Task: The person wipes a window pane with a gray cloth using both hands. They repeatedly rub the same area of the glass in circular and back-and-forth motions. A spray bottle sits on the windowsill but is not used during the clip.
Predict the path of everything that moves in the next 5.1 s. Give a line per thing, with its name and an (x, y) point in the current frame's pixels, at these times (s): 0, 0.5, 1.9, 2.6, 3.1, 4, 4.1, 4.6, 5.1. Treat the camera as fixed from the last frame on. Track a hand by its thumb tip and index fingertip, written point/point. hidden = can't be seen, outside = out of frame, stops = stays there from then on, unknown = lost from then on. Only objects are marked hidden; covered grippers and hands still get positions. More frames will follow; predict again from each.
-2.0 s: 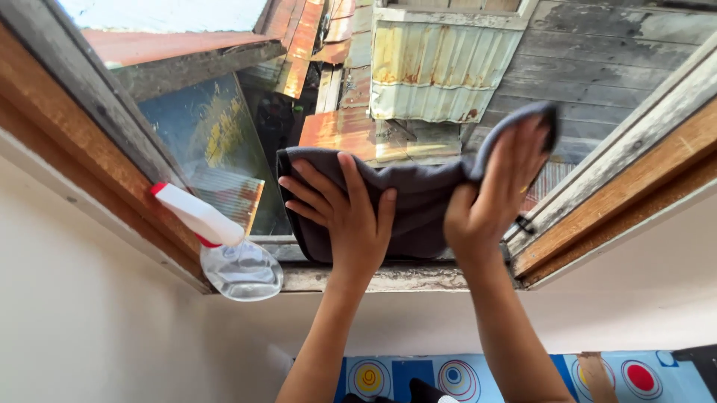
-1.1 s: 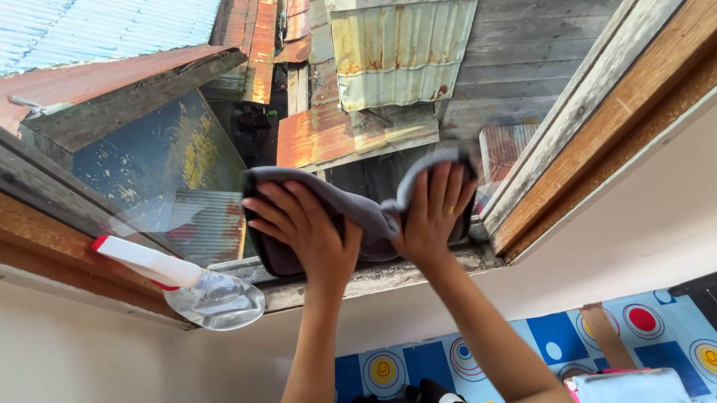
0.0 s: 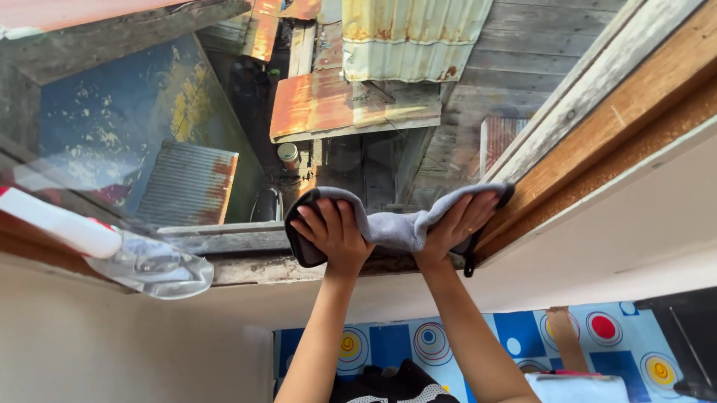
gray cloth with black trim: (397, 231) (394, 233) (353, 245) (348, 244) (340, 241) (353, 228) (344, 235) (352, 240) (345, 246)
left hand: (373, 223)/(345, 197) (371, 224)/(349, 198) (334, 233)/(286, 209) (329, 233)/(302, 207) (322, 227)/(299, 202) (324, 226)/(300, 200) (325, 227)/(300, 202) (322, 229)/(303, 205) (324, 233)/(306, 206)
right hand: (430, 214)/(471, 192) (424, 220)/(467, 193) (383, 241)/(442, 200) (384, 224)/(407, 194) (354, 230)/(372, 197) (397, 204)/(460, 172) (377, 203)/(425, 166) (384, 217)/(444, 176) (355, 246)/(363, 213)

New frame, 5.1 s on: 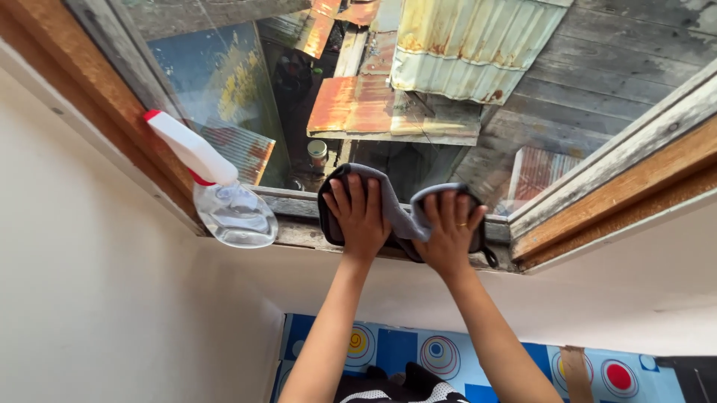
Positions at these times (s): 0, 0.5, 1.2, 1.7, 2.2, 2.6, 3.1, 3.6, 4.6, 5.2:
gray cloth with black trim: (403, 223) (404, 222) (403, 218) (408, 215) (408, 205) (404, 211) (399, 219) (408, 218) stops
left hand: (386, 206)/(377, 178) (384, 205)/(374, 177) (396, 208)/(389, 181) (407, 195)/(402, 165) (410, 174)/(397, 138) (402, 192)/(391, 159) (395, 209)/(387, 181) (410, 208)/(419, 181) (411, 183)/(395, 144) (403, 200)/(390, 166)
right hand: (409, 226)/(426, 194) (412, 217)/(439, 190) (410, 224)/(434, 193) (412, 227)/(435, 194) (413, 226)/(436, 193) (413, 218)/(435, 193) (413, 222)/(435, 195) (419, 223)/(439, 198) (422, 222)/(451, 198) (425, 223)/(450, 198)

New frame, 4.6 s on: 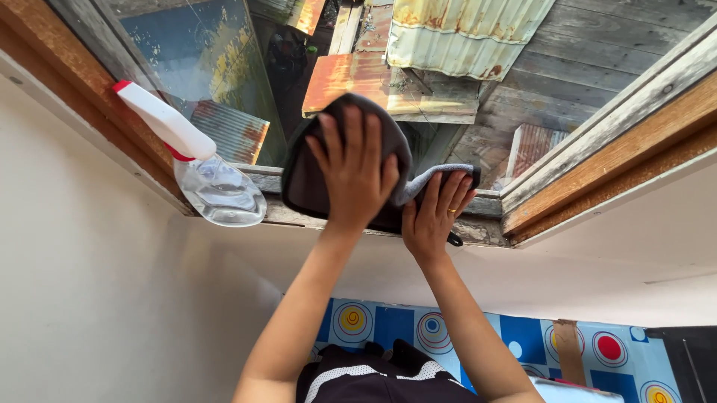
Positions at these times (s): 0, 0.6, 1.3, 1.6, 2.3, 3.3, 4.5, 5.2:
gray cloth with black trim: (394, 185) (391, 189) (381, 192) (382, 190) (378, 182) (371, 190) (391, 181) (394, 185)
left hand: (395, 157)/(377, 116) (387, 175)/(373, 139) (364, 157)/(314, 128) (376, 172)/(337, 134) (363, 155)/(327, 113) (342, 183)/(328, 144) (398, 157)/(359, 114) (386, 175)/(374, 141)

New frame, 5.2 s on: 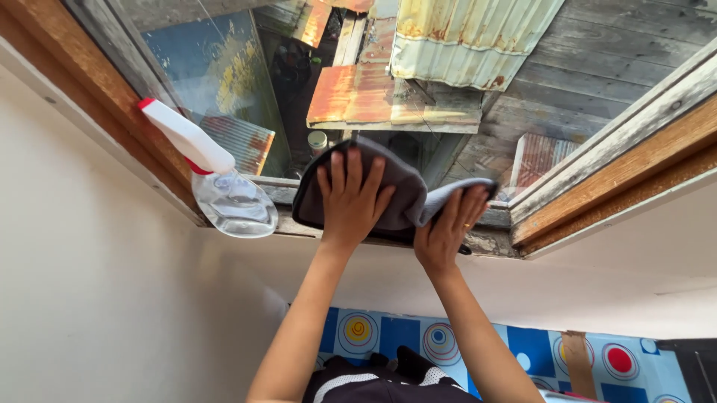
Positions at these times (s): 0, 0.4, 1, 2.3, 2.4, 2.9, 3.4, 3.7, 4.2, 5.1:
gray cloth with black trim: (401, 199) (390, 197) (388, 193) (377, 204) (379, 207) (438, 176) (453, 186) (448, 199) (404, 195) (350, 204)
left hand: (393, 189)/(382, 156) (377, 194)/(368, 166) (371, 198)/(359, 169) (359, 199)/(350, 170) (360, 200)/(350, 171) (406, 190)/(390, 158) (413, 196)/(388, 165) (408, 200)/(387, 170) (367, 201)/(327, 164) (344, 201)/(309, 171)
right hand: (427, 212)/(458, 188) (402, 191)/(463, 159) (410, 180)/(461, 144) (390, 195)/(405, 164) (395, 206)/(404, 175) (471, 167)/(571, 125) (496, 177)/(587, 146) (491, 194)/(565, 168) (439, 189)/(504, 174) (363, 198)/(374, 165)

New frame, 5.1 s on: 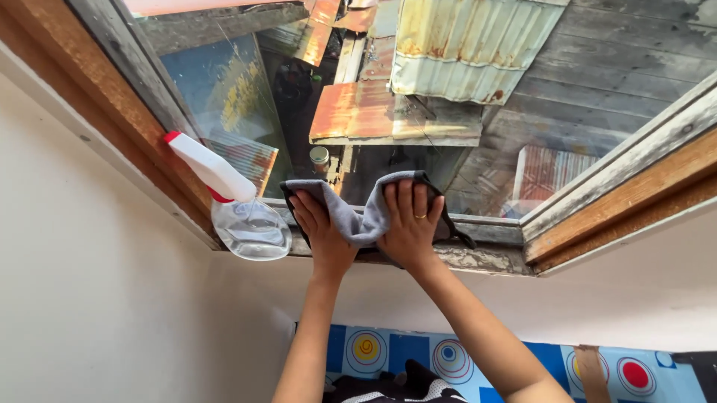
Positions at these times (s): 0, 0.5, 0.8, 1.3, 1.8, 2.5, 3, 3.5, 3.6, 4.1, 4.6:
gray cloth with black trim: (364, 222) (371, 217) (389, 217) (384, 221) (377, 221) (382, 218) (367, 218) (368, 216) (369, 220) (371, 213) (385, 208)
left hand: (357, 219)/(324, 190) (352, 217)/(332, 191) (353, 218)/(334, 189) stops
right hand: (377, 215)/(388, 184) (390, 194)/(402, 160) (425, 196)/(472, 168) (408, 207)/(453, 183) (390, 220)/(402, 190) (400, 206)/(448, 178) (385, 227)/(390, 192) (370, 207)/(390, 169) (383, 226)/(393, 195) (390, 184)/(419, 146) (416, 183)/(473, 152)

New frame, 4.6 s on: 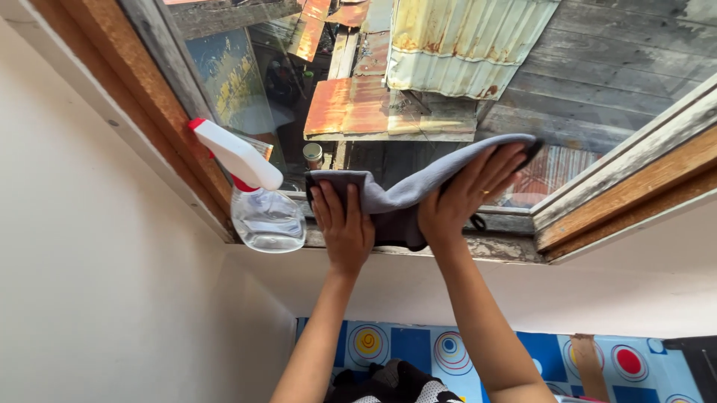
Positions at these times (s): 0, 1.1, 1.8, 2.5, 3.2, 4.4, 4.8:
gray cloth with black trim: (401, 201) (411, 212) (414, 209) (417, 204) (422, 199) (463, 96) (490, 57)
left hand: (365, 213)/(353, 184) (410, 210)/(396, 180) (399, 184)/(380, 156) (409, 180)/(388, 149) (423, 176)/(406, 142) (409, 44)/outside (436, 21)/outside
right hand: (434, 176)/(492, 144) (416, 216)/(439, 191) (428, 213)/(460, 188) (425, 213)/(459, 188) (429, 212)/(459, 187) (506, 91)/(588, 19) (530, 59)/outside

